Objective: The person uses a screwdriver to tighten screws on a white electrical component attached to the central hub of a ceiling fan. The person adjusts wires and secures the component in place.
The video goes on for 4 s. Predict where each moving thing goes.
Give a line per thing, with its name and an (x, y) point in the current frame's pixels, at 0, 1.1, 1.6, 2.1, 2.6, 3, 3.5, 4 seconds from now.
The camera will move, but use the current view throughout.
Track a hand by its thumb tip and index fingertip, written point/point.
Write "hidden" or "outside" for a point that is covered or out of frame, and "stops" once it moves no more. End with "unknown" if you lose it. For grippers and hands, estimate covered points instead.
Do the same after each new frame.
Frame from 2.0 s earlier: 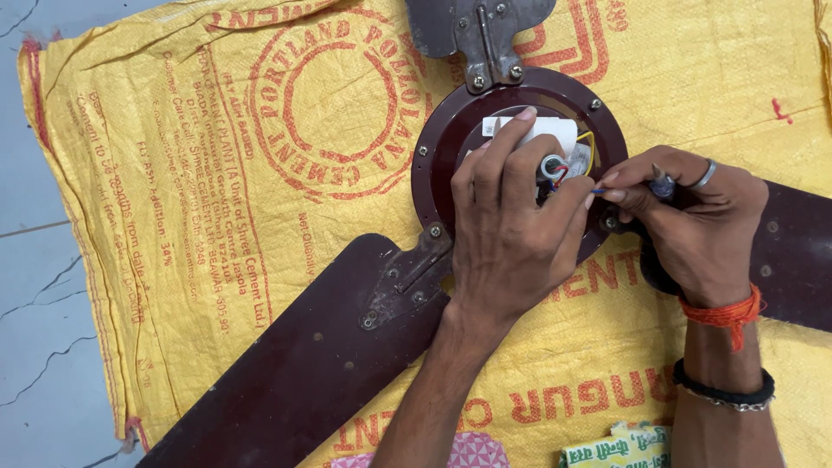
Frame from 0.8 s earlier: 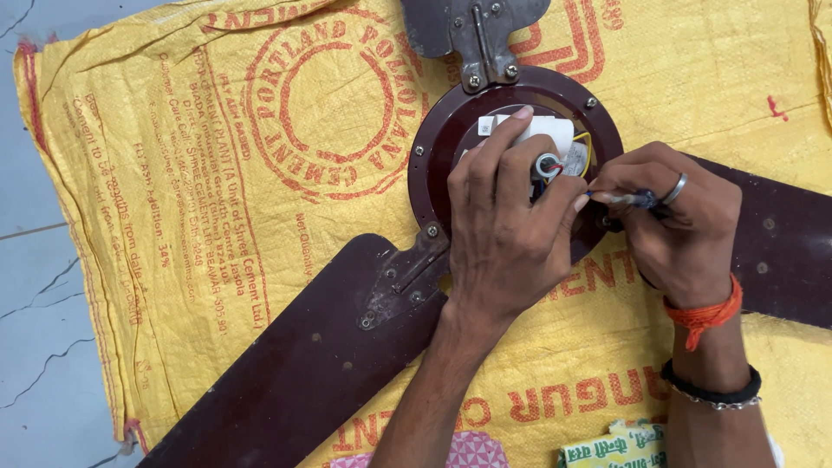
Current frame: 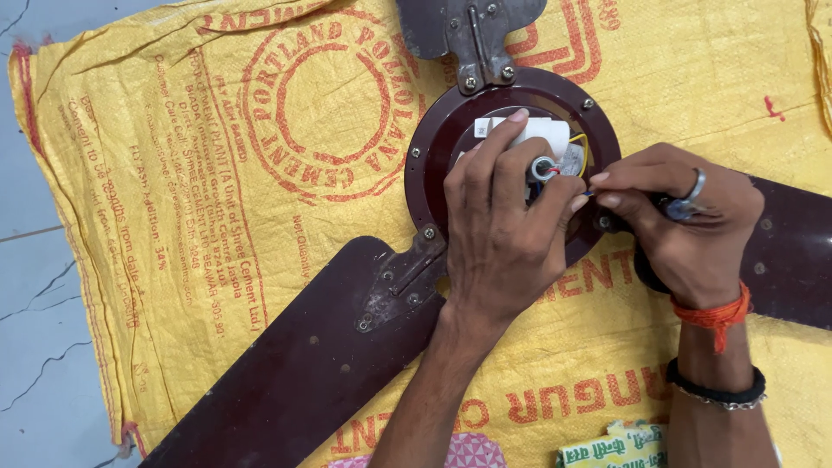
clear-handled tester screwdriver: (676, 208) (638, 224) (632, 230) (629, 242) (655, 225) (649, 215) (640, 219) (631, 230)
left hand: (581, 195)/(570, 190) (588, 196)/(572, 189) (588, 196)/(574, 191) (595, 199)/(577, 195) (581, 195)/(587, 190) (588, 198)/(573, 190) (595, 202)/(578, 192) (594, 198)/(573, 186)
right hand: (605, 190)/(610, 184) (600, 183)/(602, 170) (601, 189)/(601, 178) (593, 182)/(603, 185) (613, 188)/(608, 197) (605, 186)/(603, 169) (622, 193)/(608, 183) (599, 175)/(608, 188)

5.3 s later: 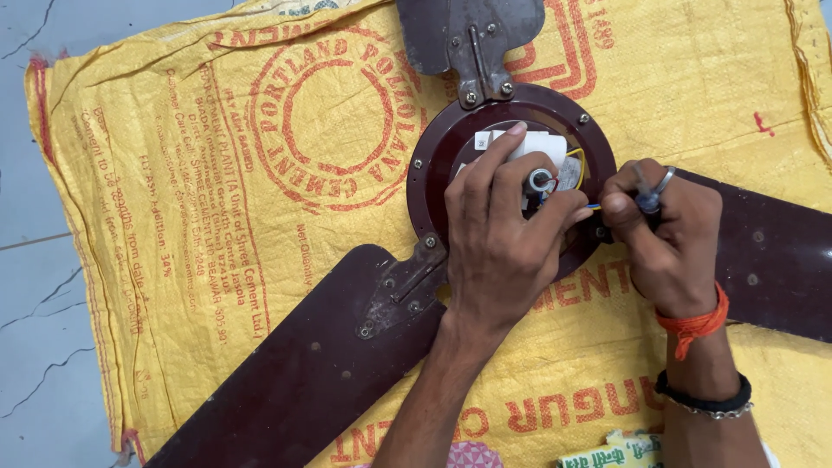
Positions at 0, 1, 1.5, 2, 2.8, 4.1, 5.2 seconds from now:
clear-handled tester screwdriver: (647, 200) (635, 219) (667, 214) (669, 221) (627, 252) (657, 229) (654, 233)
left hand: (589, 210)/(574, 204) (585, 210)/(579, 193) (572, 204)/(581, 205) (561, 207)/(577, 206) (569, 208)/(559, 199) (567, 213)/(575, 203) (580, 225)/(587, 229)
right hand: (606, 186)/(612, 208) (597, 191)/(601, 195) (619, 187)/(607, 185) (619, 178)/(613, 170) (585, 204)/(586, 196) (613, 194)/(609, 198) (605, 221)/(611, 224)

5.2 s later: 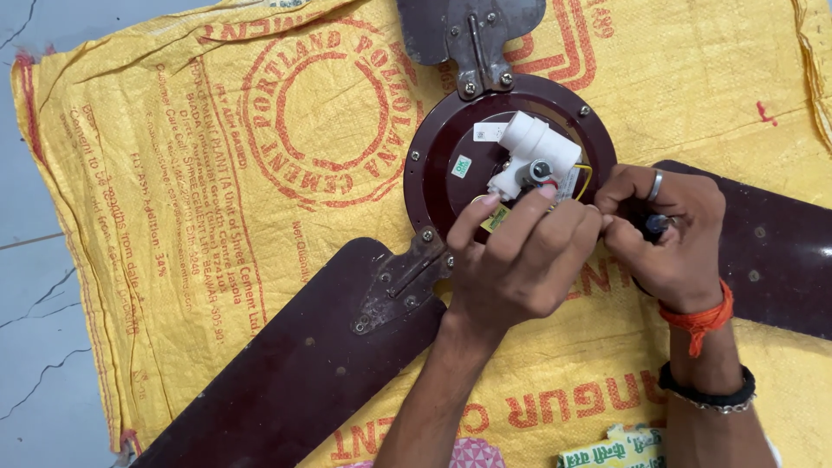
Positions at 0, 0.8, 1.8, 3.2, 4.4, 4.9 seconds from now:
clear-handled tester screwdriver: (655, 225) (618, 267) (665, 238) (662, 218) (616, 260) (627, 243)
white capacitor with plastic holder: (541, 144) (545, 151) (548, 151) (548, 150) (560, 161) (552, 151)
left hand: (578, 217)/(585, 221) (557, 214)/(552, 207) (557, 205)/(556, 200) (576, 214)/(585, 210) (565, 208)/(552, 200) (555, 212)/(566, 199)
right hand: (604, 213)/(610, 216) (574, 213)/(577, 202) (597, 189)/(606, 186) (600, 207)/(605, 213) (576, 200)/(586, 201) (590, 196)/(599, 197)

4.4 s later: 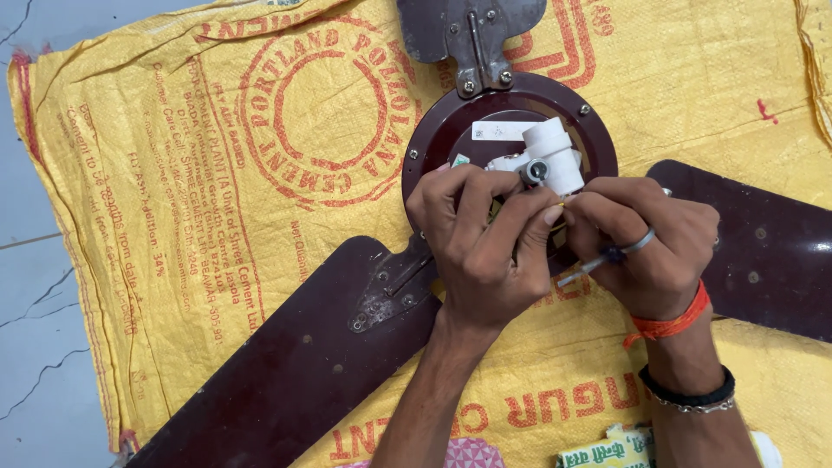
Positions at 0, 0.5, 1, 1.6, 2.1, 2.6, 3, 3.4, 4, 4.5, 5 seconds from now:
clear-handled tester screwdriver: (611, 256) (623, 239) (638, 215) (642, 206) (631, 206) (627, 196) (620, 169) (665, 148) (632, 162) (644, 156) (659, 155)
white capacitor with plastic holder: (554, 156) (546, 146) (522, 142) (513, 143) (502, 154) (500, 161) (500, 165) (493, 174) (493, 182) stops
yellow and blue wires: (567, 199) (578, 191) (577, 171) (571, 167) (515, 129) stops
left hand: (559, 204)/(546, 196) (550, 208)/(560, 195) (557, 205)/(564, 189) (536, 199)/(533, 191) (521, 184)/(522, 141) (514, 184)/(526, 149) (513, 193)/(531, 145) (517, 196)/(529, 154) stops
right hand: (571, 196)/(580, 197) (586, 192)/(594, 193) (588, 184)/(595, 195) (591, 167)/(593, 177) (580, 177)/(586, 166) (578, 181)/(589, 157) (606, 167)/(614, 150) (658, 164)/(651, 157) (632, 162)/(624, 164) (633, 163)/(669, 143) (708, 133)/(735, 109)

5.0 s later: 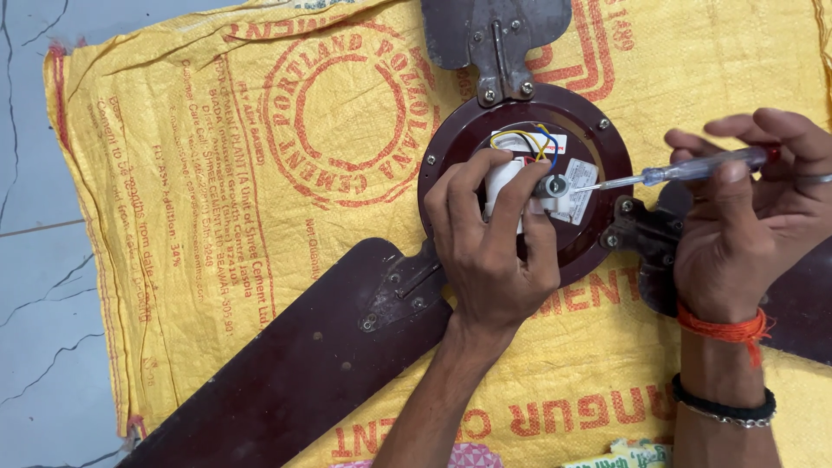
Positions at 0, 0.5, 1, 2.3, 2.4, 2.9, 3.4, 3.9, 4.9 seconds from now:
white capacitor with plastic holder: (504, 191) (517, 202) (511, 208) (505, 179) (507, 179) (504, 184) (507, 184) stops
left hand: (531, 208)/(539, 166) (506, 207)/(512, 159) (522, 246)/(516, 170) (564, 208)/(557, 168) (570, 207)/(557, 168) (575, 206)/(563, 168) (580, 205)/(568, 169) (578, 202)/(571, 165) (586, 201)/(583, 162)
right hand: (723, 152)/(751, 131) (727, 150)/(708, 159) (719, 150)/(710, 151) (728, 160)/(733, 167) (730, 158)/(726, 170) (725, 159)/(724, 168) (725, 161)/(754, 131) (725, 157)/(736, 161) (700, 157)/(733, 157)

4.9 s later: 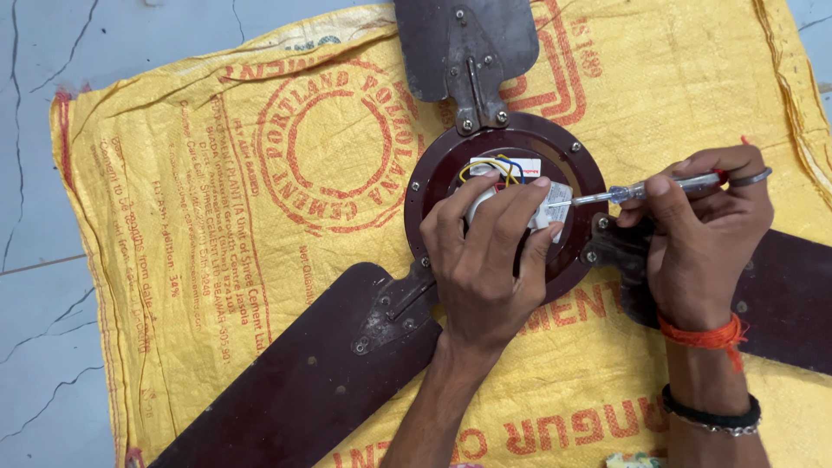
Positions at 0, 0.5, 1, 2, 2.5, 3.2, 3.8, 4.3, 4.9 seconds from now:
right hand: (653, 178)/(682, 177) (665, 177)/(687, 166) (670, 170)/(687, 160) (662, 178)/(696, 133) (666, 178)/(685, 165) (668, 174)/(689, 159) (661, 179)/(679, 182) (663, 176)/(680, 175) (665, 184)/(692, 180)

